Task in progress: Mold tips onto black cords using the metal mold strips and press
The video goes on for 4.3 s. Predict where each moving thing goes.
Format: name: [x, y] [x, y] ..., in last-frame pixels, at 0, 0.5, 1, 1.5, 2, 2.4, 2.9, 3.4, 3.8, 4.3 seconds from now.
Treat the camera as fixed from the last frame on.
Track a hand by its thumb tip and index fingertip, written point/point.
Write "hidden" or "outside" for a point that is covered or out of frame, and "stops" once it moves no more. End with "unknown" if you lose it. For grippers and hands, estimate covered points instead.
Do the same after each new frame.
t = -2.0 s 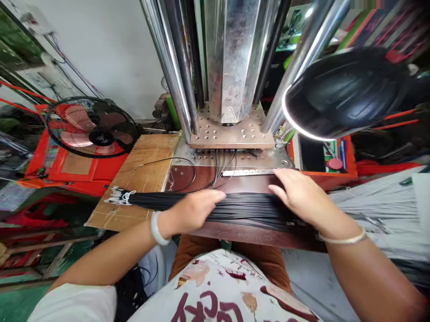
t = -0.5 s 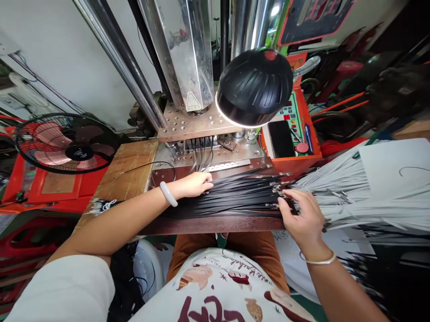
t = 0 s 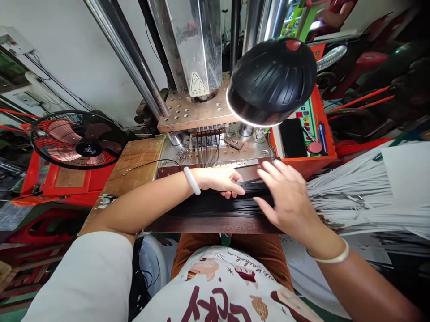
slotted metal mold strip: [236, 164] [232, 173] [228, 183] [234, 182] [234, 182] [234, 182] [243, 181] [234, 182] [240, 183] [238, 182]
small bunch of black cords: [247, 187] [225, 186] [214, 171] [221, 178] [236, 195] [235, 199] [242, 200] [237, 200] stops
left hand: [244, 194]/[236, 195] [241, 174]/[250, 176] [231, 159]/[232, 160] [229, 170]/[231, 174] [224, 176]/[233, 177] [228, 178]/[235, 179] [233, 184]/[234, 187] [224, 179]/[230, 180] [226, 182]/[230, 183] [223, 182]/[222, 184]
right hand: [264, 194]/[258, 179] [235, 168]/[230, 161] [240, 174]/[239, 163] [237, 173]/[237, 175] [242, 177]/[242, 179] [240, 180]/[238, 184] [252, 173]/[250, 172] [245, 180]/[242, 183] [262, 173]/[261, 173] [252, 176]/[250, 177]

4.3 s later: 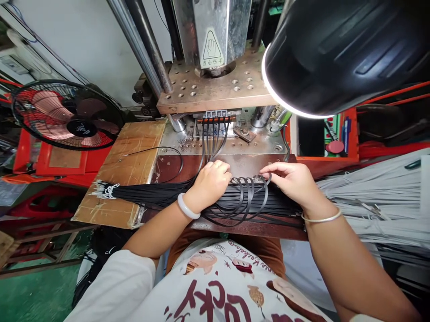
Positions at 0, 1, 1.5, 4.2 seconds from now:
slotted metal mold strip: [247, 180] [237, 181] [240, 176] [244, 176]
slotted metal mold strip: [216, 119] [216, 119] [216, 119] [232, 141]
small bunch of black cords: [212, 144] [212, 144] [212, 144] [226, 160]
small bunch of black cords: [242, 201] [242, 198] [241, 201] [210, 157]
left hand: [229, 177]/[227, 179] [212, 163]/[219, 164] [223, 171]/[231, 174] [230, 131]/[235, 150]
right hand: [263, 174]/[260, 174] [258, 181]/[257, 180] [252, 178]/[249, 176] [293, 171]/[281, 162]

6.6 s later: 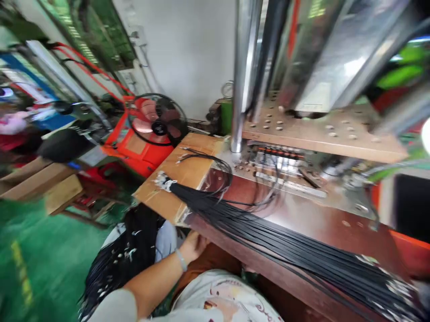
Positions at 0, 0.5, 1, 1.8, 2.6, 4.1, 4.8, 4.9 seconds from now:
slotted metal mold strip: [299, 188] [299, 188] [299, 188] [299, 188] hidden [311, 245] [313, 245] [309, 242]
small bunch of black cords: hidden hidden hidden [291, 231] [288, 228] [315, 260] stops
left hand: [204, 228]/[210, 224] [206, 226]/[211, 224] [221, 265]/[223, 255] [283, 224]/[282, 222] [337, 232]/[353, 242] [301, 230]/[316, 241] [303, 239]/[300, 239] [299, 231]/[297, 233]

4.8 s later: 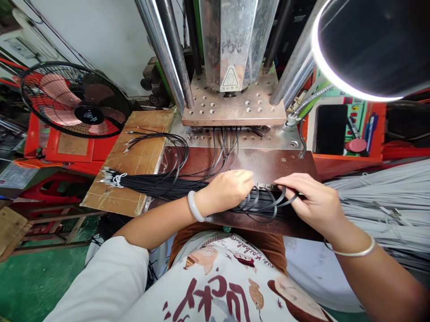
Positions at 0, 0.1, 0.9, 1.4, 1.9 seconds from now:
left hand: [250, 186]/[250, 186] [246, 180]/[247, 182] [248, 187]/[253, 190] [235, 173]/[242, 177] [239, 182]/[245, 184]
right hand: [283, 188]/[273, 186] [282, 188]/[273, 186] [298, 197]/[293, 193] [293, 185]/[285, 185] [284, 192]/[278, 187]

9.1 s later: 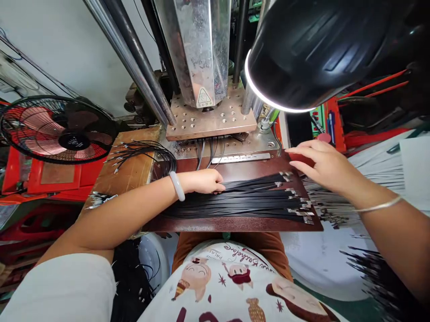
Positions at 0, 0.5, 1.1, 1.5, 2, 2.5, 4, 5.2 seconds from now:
slotted metal mold strip: [241, 158] [241, 158] [232, 176] [226, 189] [230, 188] [241, 187] stops
small bunch of black cords: [241, 185] [254, 180] [215, 166] [210, 170] [214, 166] [237, 202] [239, 210] [241, 209]
left hand: [225, 193]/[215, 197] [247, 188]/[236, 188] [239, 160]/[245, 157] [229, 158]/[230, 160] [230, 155]/[231, 156] [231, 181]/[241, 184] [228, 192]/[236, 193] [223, 186]/[231, 190]
right hand: [287, 159]/[281, 151] [299, 171]/[290, 166] [237, 162]/[235, 159] [239, 180]/[237, 173] [231, 172]/[230, 177] [250, 185]/[245, 185] [261, 186]/[254, 184] [266, 184]/[261, 176]

